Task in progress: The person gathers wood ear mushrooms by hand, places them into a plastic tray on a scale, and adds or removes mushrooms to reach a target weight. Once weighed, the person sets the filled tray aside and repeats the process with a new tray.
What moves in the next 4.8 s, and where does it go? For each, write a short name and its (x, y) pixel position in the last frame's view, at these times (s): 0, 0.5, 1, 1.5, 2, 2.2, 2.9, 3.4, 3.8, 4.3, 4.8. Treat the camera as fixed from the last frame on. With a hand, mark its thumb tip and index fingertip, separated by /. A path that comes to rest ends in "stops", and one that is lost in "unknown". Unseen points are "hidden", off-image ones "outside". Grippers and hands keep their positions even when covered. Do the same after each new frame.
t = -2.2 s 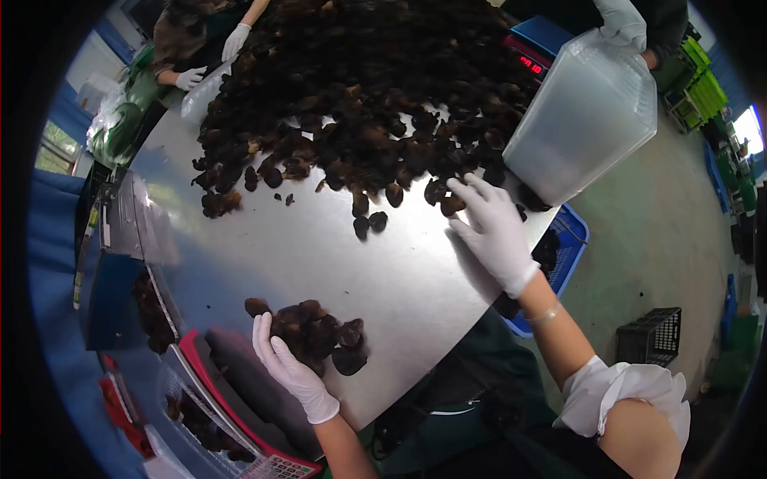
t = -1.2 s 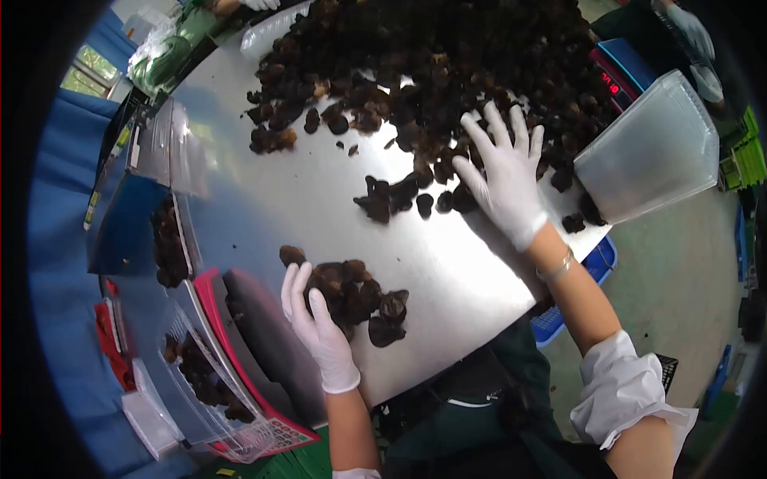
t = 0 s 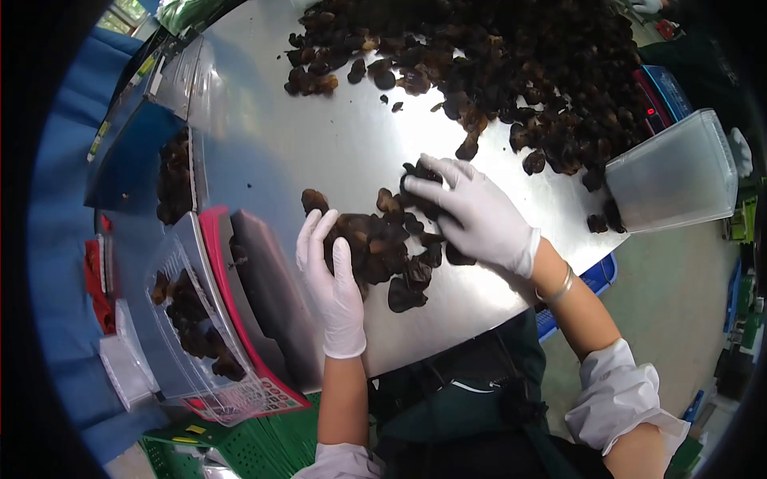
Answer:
large handful of wood ear mushrooms: (378, 248) (378, 248) (378, 248) (370, 250) (385, 257) (383, 261) (276, 247) (191, 346) (192, 338) stops
clump of wood ear mushrooms: (423, 190) (443, 213) (449, 210) (390, 215) hidden hidden hidden hidden hidden hidden hidden
left hand: (340, 239)/(333, 216) (342, 239)/(332, 216) (330, 240)/(323, 217) (321, 241)/(314, 216) (353, 242)/(342, 210) (384, 311)/(325, 235) (299, 293)/(233, 247) (225, 398)/(171, 374) (229, 400)/(168, 373) (336, 396)/(316, 382) (322, 287)/(273, 268)
right hand: (444, 209)/(415, 183) (472, 216)/(424, 195) (466, 225)/(442, 185) (370, 206)/(368, 181) (414, 294)/(392, 209) (434, 310)/(382, 215) (284, 300)/(210, 252) (180, 332)/(150, 330) (141, 329)/(132, 290) (330, 244)/(315, 243) (434, 319)/(422, 238)

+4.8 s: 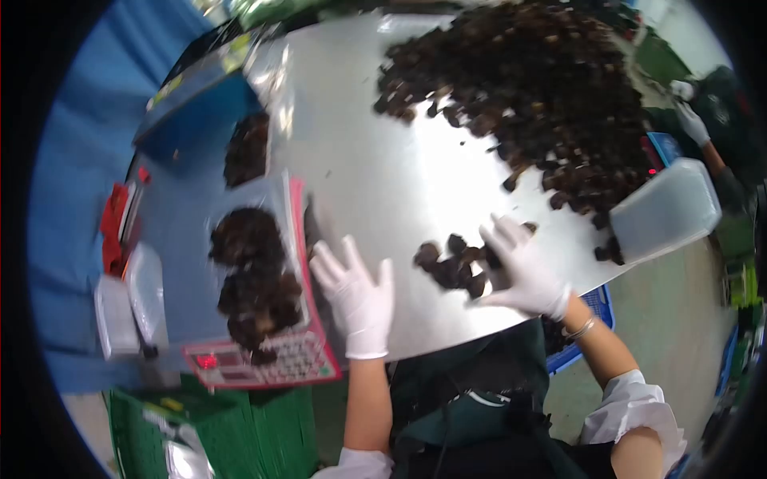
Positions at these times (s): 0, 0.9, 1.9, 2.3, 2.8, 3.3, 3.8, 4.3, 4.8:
small handful of wood ear mushrooms: (458, 267) (444, 253) (316, 219) (219, 266) (212, 280) hidden hidden hidden hidden
dark wood ear mushroom piece: hidden hidden hidden hidden (241, 205) (412, 211) (405, 220) (303, 220) (304, 293)
left hand: (385, 266)/(346, 240) (353, 250)/(331, 225) (397, 241)/(364, 222) (401, 242)/(374, 218) (424, 314)/(421, 291) (143, 273)/(140, 277) (152, 265)/(153, 277) (148, 266)/(150, 276) (151, 260)/(152, 273)
right hand: (478, 300)/(479, 232) (443, 265)/(446, 249) (302, 184)/(289, 203) (213, 277)/(204, 255) (222, 188)/(220, 200) (409, 215)/(393, 188) (393, 233)/(382, 214) (283, 242)/(276, 223) (279, 324)/(265, 311)

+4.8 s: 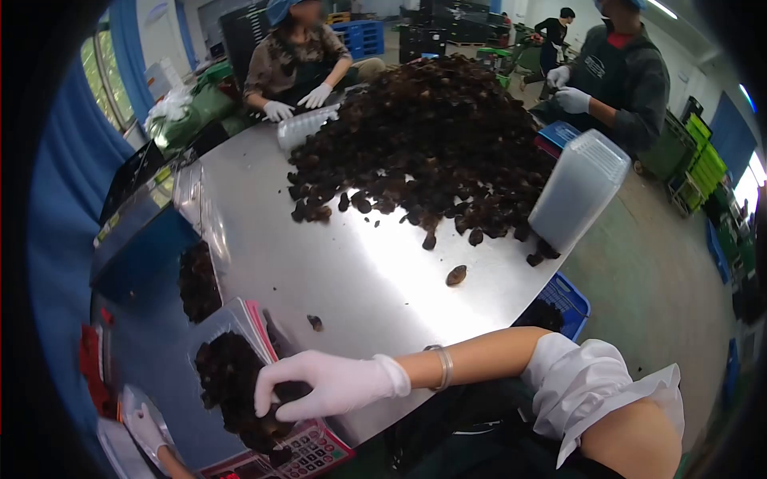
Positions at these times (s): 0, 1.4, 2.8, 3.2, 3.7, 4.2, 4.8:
clear plastic tray: hidden hidden (146, 421) (69, 324) (337, 325) (360, 346) (360, 346)
dark wood ear mushroom piece: (291, 390) (220, 376) hidden hidden hidden hidden hidden
right hand: (282, 420)/(267, 414) (223, 402)/(208, 394) (416, 343)/(411, 345) (342, 328)/(319, 311) (460, 269)/(439, 245) (538, 285)/(528, 276) (419, 364)/(400, 350)

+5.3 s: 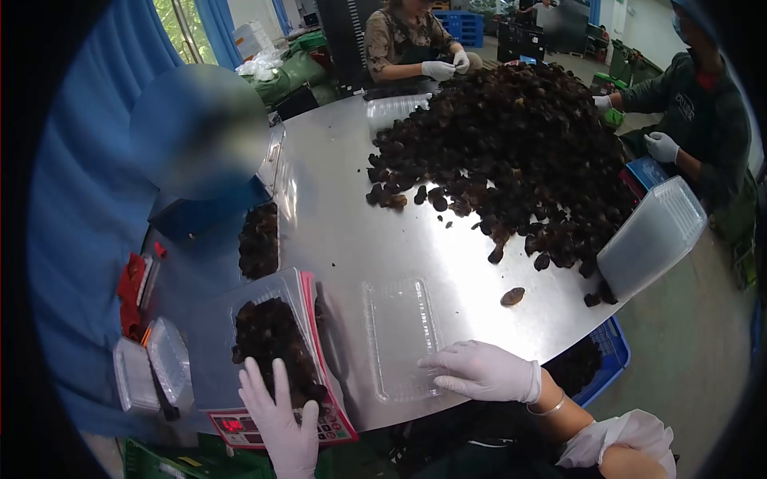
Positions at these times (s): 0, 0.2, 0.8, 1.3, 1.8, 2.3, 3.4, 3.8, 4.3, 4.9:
clear plastic tray of mushrooms: (274, 350) (274, 350) (274, 350) (280, 357) (360, 289) (336, 221) (234, 247) stops
clear plastic tray: (401, 338) (401, 338) (401, 338) (401, 338) (401, 338) (401, 338) (401, 338) (423, 337) (206, 317) (248, 346)
left hand: (318, 405)/(277, 362) (312, 398)/(276, 355) (172, 370)/(158, 339) (254, 400)/(235, 371) (351, 368)/(310, 337) (425, 426)/(430, 413) (429, 421)/(430, 410) (426, 403)/(427, 391) (272, 406)/(261, 401) (352, 421)/(347, 409)
right hand: (438, 382)/(426, 364) (444, 386)/(431, 369) (429, 393)/(413, 373) (314, 341)/(317, 312) (390, 269)/(375, 259) (354, 208)/(347, 201) (297, 243)/(288, 222) (507, 314)/(498, 283) (512, 322)/(506, 302) (487, 337)/(483, 320)

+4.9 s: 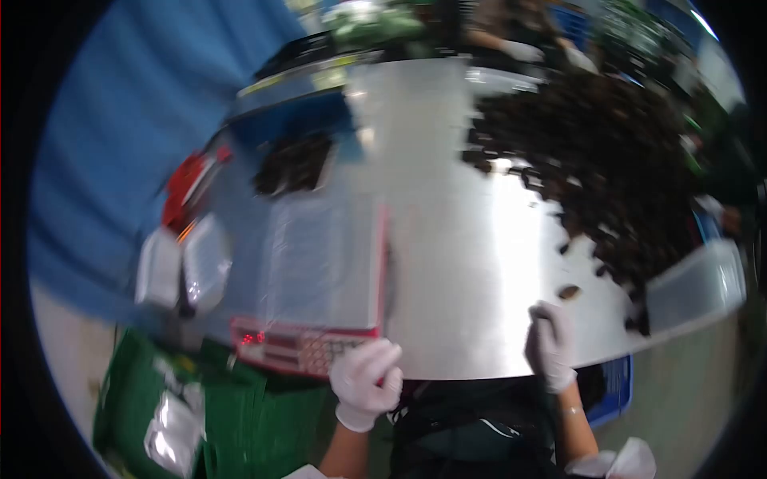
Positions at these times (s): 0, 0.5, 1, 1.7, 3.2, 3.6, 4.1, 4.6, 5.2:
loose batch of wood ear mushrooms: hidden (582, 218) (528, 262) (516, 274) stops
left hand: (393, 362)/(396, 348) (465, 337)/(469, 321) (456, 328)/(457, 304) (456, 323)/(458, 298) (487, 324)/(487, 306) (492, 320)/(489, 318) (518, 330)/(529, 312) (491, 290)/(495, 279) (489, 326)/(493, 298)
right hand: (537, 323)/(539, 306) (577, 205)/(588, 191) (497, 301)/(493, 279) (573, 298)/(571, 281) (554, 301)/(555, 299) (549, 321)/(548, 311) (548, 344)/(553, 326) (543, 306)/(538, 286) (520, 328)/(526, 316)

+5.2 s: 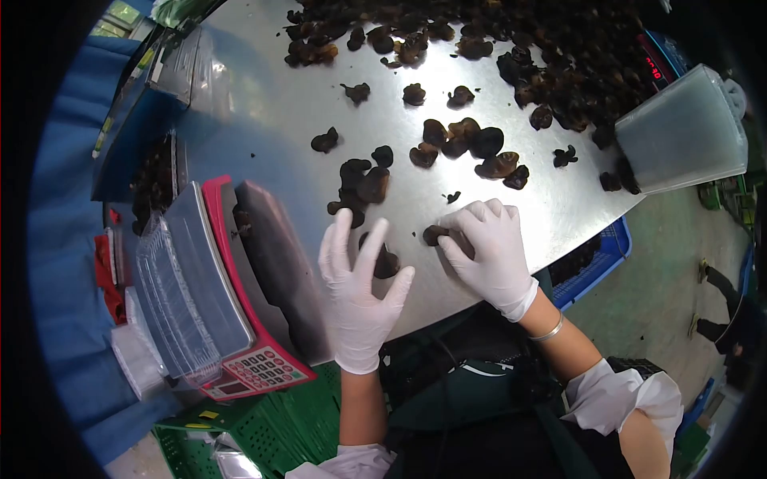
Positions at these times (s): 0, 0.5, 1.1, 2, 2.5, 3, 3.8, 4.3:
loose batch of wood ear mushrooms: (407, 168) (407, 168) (407, 168) (365, 203) (355, 205) (356, 212) (367, 208) (367, 208)
brown wood ear mushroom piece: (382, 260) (357, 266) (355, 257) hidden hidden hidden hidden hidden
left hand: (393, 265)/(376, 229) (366, 259)/(359, 241) (367, 262)/(357, 241) (348, 258)/(326, 228) (353, 259)/(333, 229) (345, 261)/(316, 229) (322, 267)/(276, 243) (327, 263)/(283, 239)
right hand: (443, 245)/(444, 226) (389, 287)/(383, 230) (512, 191)/(526, 144) (424, 232)/(387, 210) (413, 178)/(378, 150) (326, 189)/(313, 170) (551, 108)/(547, 87) (448, 237)/(428, 188)

